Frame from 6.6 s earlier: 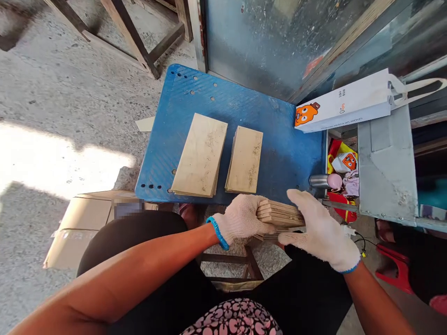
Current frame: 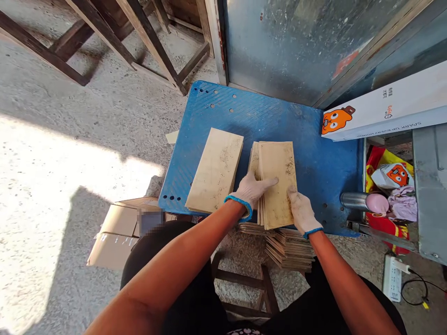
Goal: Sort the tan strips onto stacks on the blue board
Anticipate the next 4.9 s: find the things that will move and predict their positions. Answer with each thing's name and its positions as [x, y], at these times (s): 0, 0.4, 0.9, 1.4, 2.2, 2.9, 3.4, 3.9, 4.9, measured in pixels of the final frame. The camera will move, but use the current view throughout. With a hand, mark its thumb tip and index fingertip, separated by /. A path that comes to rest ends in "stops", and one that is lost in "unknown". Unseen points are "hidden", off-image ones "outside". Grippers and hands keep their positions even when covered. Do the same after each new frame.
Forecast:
bundle of tan strips: [277, 183] [283, 202] [314, 247] [279, 297] [249, 249] [251, 239] hidden hidden hidden
bundle of tan strips: hidden [263, 176] [263, 176] [263, 176] [263, 176] [263, 176] [263, 176] [263, 174] [273, 181]
left hand: [276, 179]/[267, 173] [289, 182]/[284, 172] [316, 275]/[312, 250] [286, 309]/[289, 290] unknown

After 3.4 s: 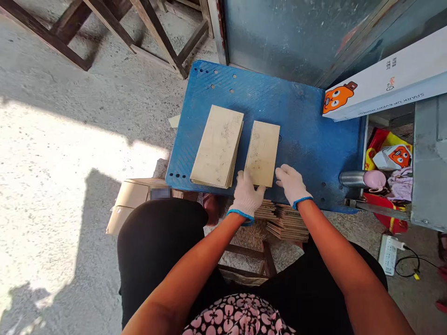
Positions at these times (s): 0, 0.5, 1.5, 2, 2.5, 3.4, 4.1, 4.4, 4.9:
bundle of tan strips: [263, 154] [263, 152] [273, 159] [276, 159] [284, 212] [275, 261] [250, 230] [253, 227] [258, 220]
left hand: [260, 187]/[250, 172] [259, 163]/[251, 159] [272, 179]/[255, 166] [272, 163]/[265, 162] [284, 213]/[283, 196] [253, 263]/[264, 253] [241, 214]/[245, 202] [243, 212]/[246, 202] [251, 207]/[254, 198]

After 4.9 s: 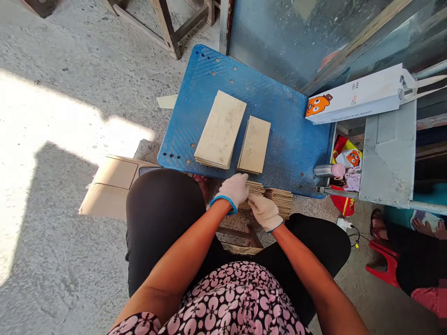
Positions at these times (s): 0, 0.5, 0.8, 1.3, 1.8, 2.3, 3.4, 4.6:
bundle of tan strips: [255, 144] [255, 144] [255, 144] [255, 143] [258, 142] [262, 145] [282, 226] [248, 203]
left hand: [246, 187]/[247, 180] [244, 171]/[234, 162] [245, 169]/[237, 162] [249, 171]/[242, 165] [257, 172]/[245, 166] [257, 164]/[254, 171] [268, 233]/[274, 231] [242, 199]/[246, 196]

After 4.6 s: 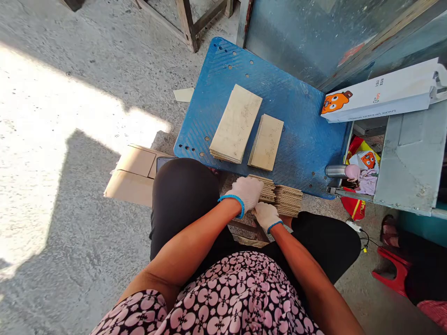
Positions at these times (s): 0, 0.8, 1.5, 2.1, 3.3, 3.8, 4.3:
bundle of tan strips: [267, 142] [267, 142] [267, 142] [269, 143] [301, 151] [271, 200] [271, 191]
left hand: [254, 193]/[257, 190] [260, 170]/[255, 161] [253, 164]/[246, 159] [261, 159]/[256, 163] [292, 174]/[282, 176] [281, 186]/[279, 180] [283, 185]/[280, 176]

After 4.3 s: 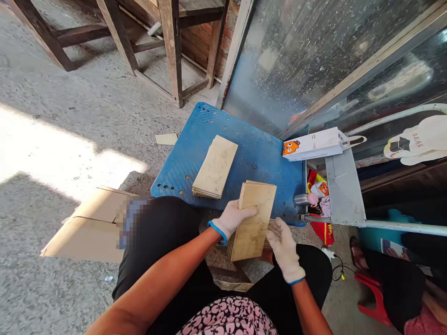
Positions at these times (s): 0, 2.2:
bundle of tan strips: [251, 221] [245, 232]
left hand: [260, 213]/[257, 207] [242, 229]/[246, 223]
right hand: [271, 232]/[275, 218] [233, 256]/[235, 252]

